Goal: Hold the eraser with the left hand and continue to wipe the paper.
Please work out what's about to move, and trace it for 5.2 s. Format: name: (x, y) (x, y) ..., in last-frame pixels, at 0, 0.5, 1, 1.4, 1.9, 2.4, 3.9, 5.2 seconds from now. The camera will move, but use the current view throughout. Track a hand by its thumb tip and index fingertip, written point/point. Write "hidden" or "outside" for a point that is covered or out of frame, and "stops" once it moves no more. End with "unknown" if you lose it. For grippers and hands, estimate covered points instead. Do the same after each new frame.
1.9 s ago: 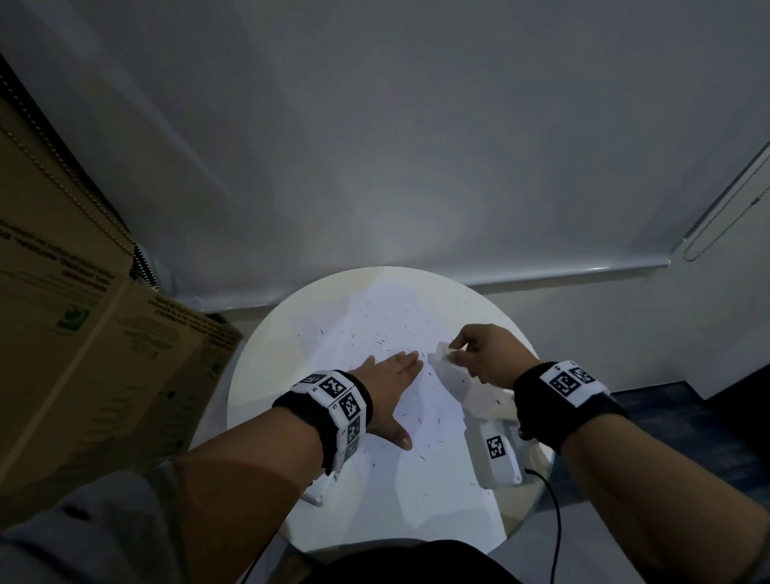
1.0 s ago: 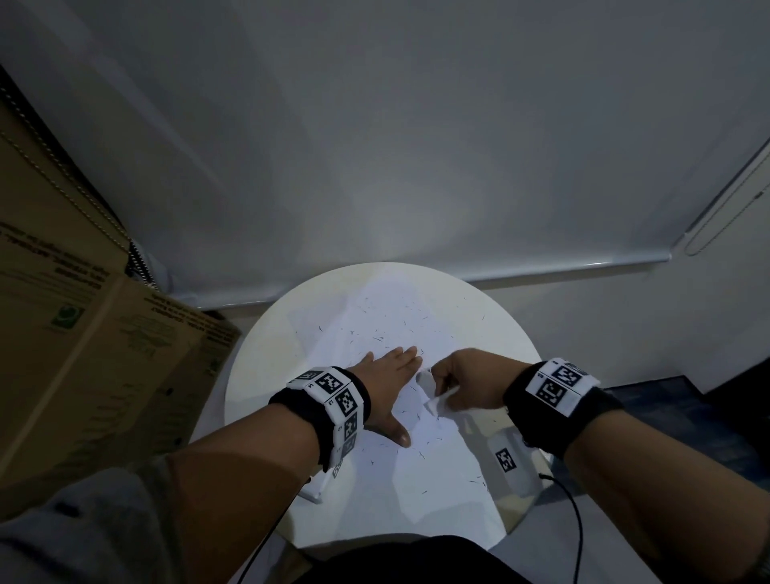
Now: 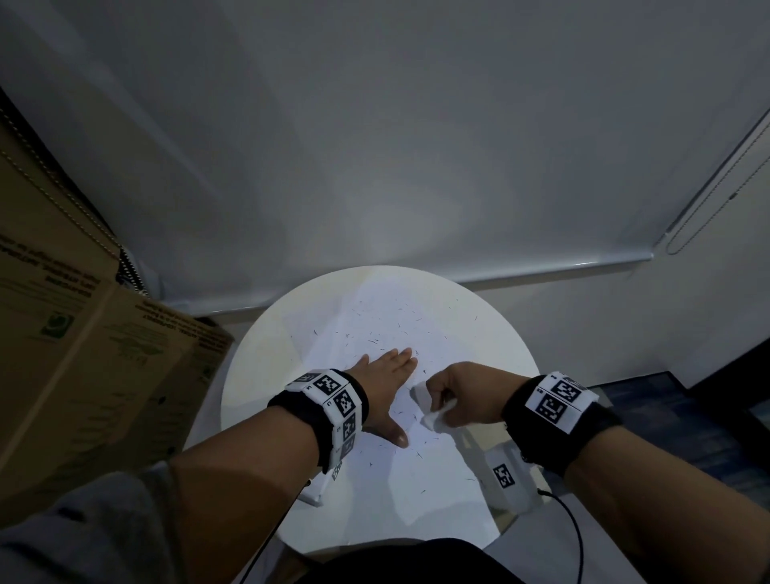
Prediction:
small white eraser: (436, 415) (436, 388) (436, 413) (438, 388) (438, 414) (432, 389) (419, 399) (442, 404)
right hand: (438, 419)/(439, 412) (440, 394)/(436, 387) (442, 414)/(438, 408) (444, 391)/(440, 385) (443, 416)/(440, 410) (433, 395)/(429, 390) (418, 403)/(419, 397) (446, 409)/(445, 402)

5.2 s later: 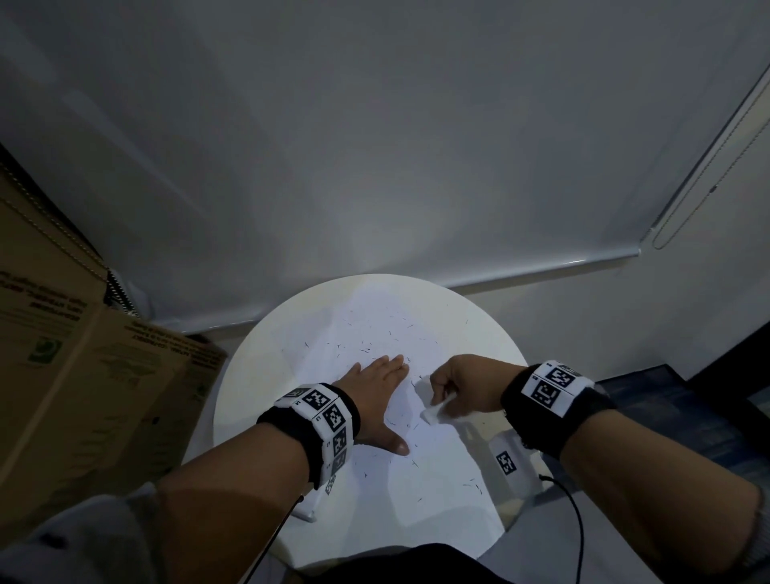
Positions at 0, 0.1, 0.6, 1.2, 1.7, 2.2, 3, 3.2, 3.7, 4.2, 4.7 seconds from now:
small white eraser: (436, 411) (430, 399) (429, 397) (429, 388) (442, 415) (433, 402) (421, 385) (416, 390) (420, 408) (447, 393) (437, 402)
right hand: (439, 415)/(438, 408) (435, 400)/(432, 392) (436, 401)/(431, 393) (437, 389)/(434, 382) (447, 416)/(444, 409) (441, 405)/(436, 396) (427, 384)/(424, 375) (422, 393)/(419, 385) (424, 410)/(422, 403) (453, 396)/(463, 394) (444, 400)/(446, 398)

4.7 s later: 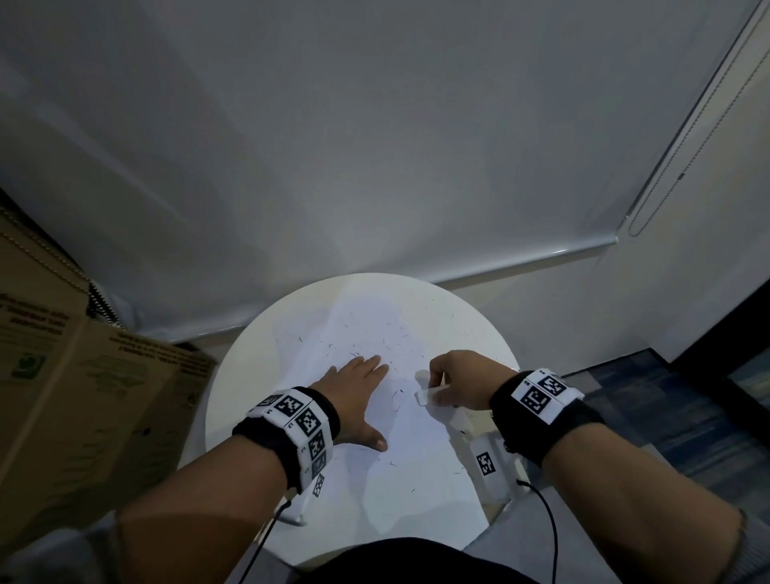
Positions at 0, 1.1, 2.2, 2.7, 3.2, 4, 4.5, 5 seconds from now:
small white eraser: (427, 395) (401, 411) (409, 374) (409, 392) (421, 372) (409, 402) (406, 379) (411, 423)
right hand: (433, 392)/(435, 390) (406, 413)/(405, 404) (414, 376)/(416, 367) (414, 391)/(419, 387) (424, 376)/(428, 371) (413, 402)/(417, 397) (407, 381)/(414, 374) (416, 423)/(418, 416)

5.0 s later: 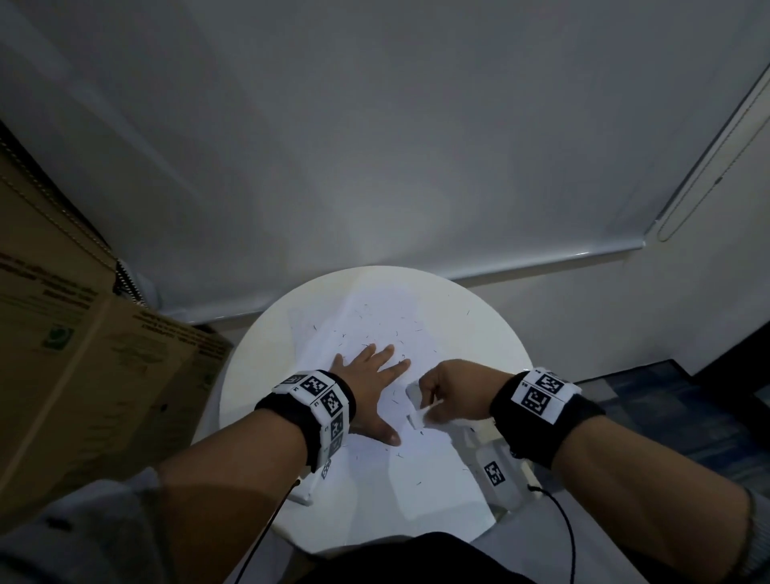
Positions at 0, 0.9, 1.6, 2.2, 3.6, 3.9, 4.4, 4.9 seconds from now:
small white eraser: (420, 417) (419, 436) (432, 407) (427, 381) (431, 395) (431, 387) (430, 399) (427, 415)
right hand: (424, 417)/(427, 410) (421, 438)/(425, 431) (436, 407)/(443, 400) (423, 379)/(431, 371) (434, 398)/(445, 392) (435, 392)/(440, 384) (434, 401)/(440, 395) (433, 414)/(438, 409)

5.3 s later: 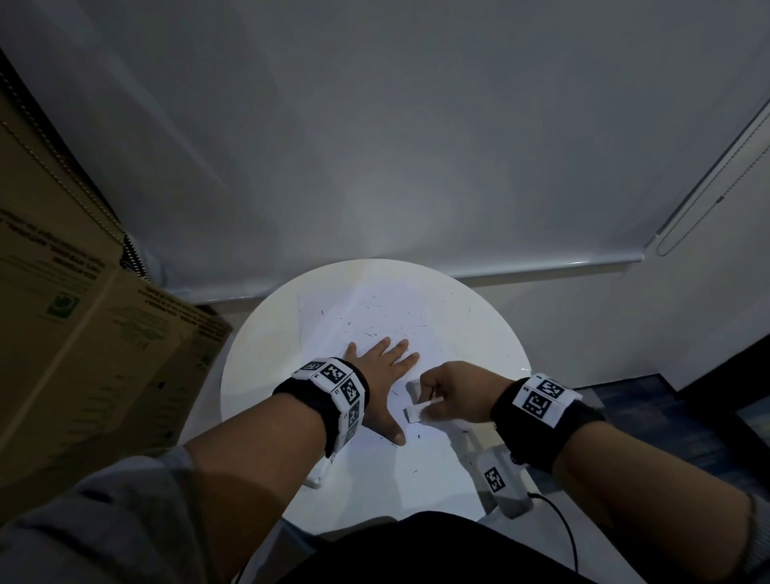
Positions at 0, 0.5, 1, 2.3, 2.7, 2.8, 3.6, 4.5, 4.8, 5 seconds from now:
small white eraser: (417, 412) (424, 392) (422, 413) (431, 379) (423, 403) (424, 390) (441, 379) (435, 407) (432, 412) (439, 370)
left hand: (399, 439)/(415, 350) (400, 439)/(413, 348) (400, 439)/(412, 349) (409, 427)/(422, 351) stops
right hand: (419, 414)/(428, 408) (428, 395)/(433, 388) (429, 413)/(429, 405) (439, 382)/(439, 383) (430, 400)/(434, 396) (430, 388)/(435, 384) (446, 381)/(452, 378) (442, 402)/(447, 399) (437, 412)/(448, 409) (444, 370)/(457, 371)

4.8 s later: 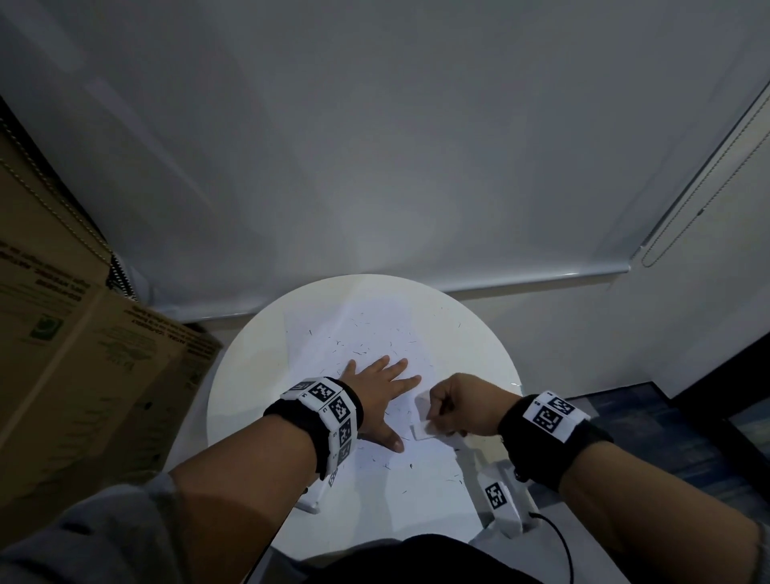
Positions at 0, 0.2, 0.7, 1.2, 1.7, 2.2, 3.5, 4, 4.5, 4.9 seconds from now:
small white eraser: (422, 430) (428, 386) (433, 387) (432, 406) (436, 396) (436, 431) (434, 411) (441, 394) (442, 391) (439, 409)
left hand: (400, 445)/(417, 371) (400, 446)/(416, 371) (407, 439)/(419, 370) (411, 439)/(422, 368) (411, 439)/(422, 368) (411, 440)/(422, 369) (416, 442)/(423, 368) (419, 444)/(429, 372) stops
right hand: (427, 430)/(438, 426) (434, 386)/(446, 387) (439, 382)/(439, 380) (442, 404)/(443, 398) (440, 396)/(447, 396) (440, 431)/(446, 428) (439, 412)/(447, 410) (447, 393)/(453, 392) (449, 392)/(449, 388) (450, 407)/(445, 405)

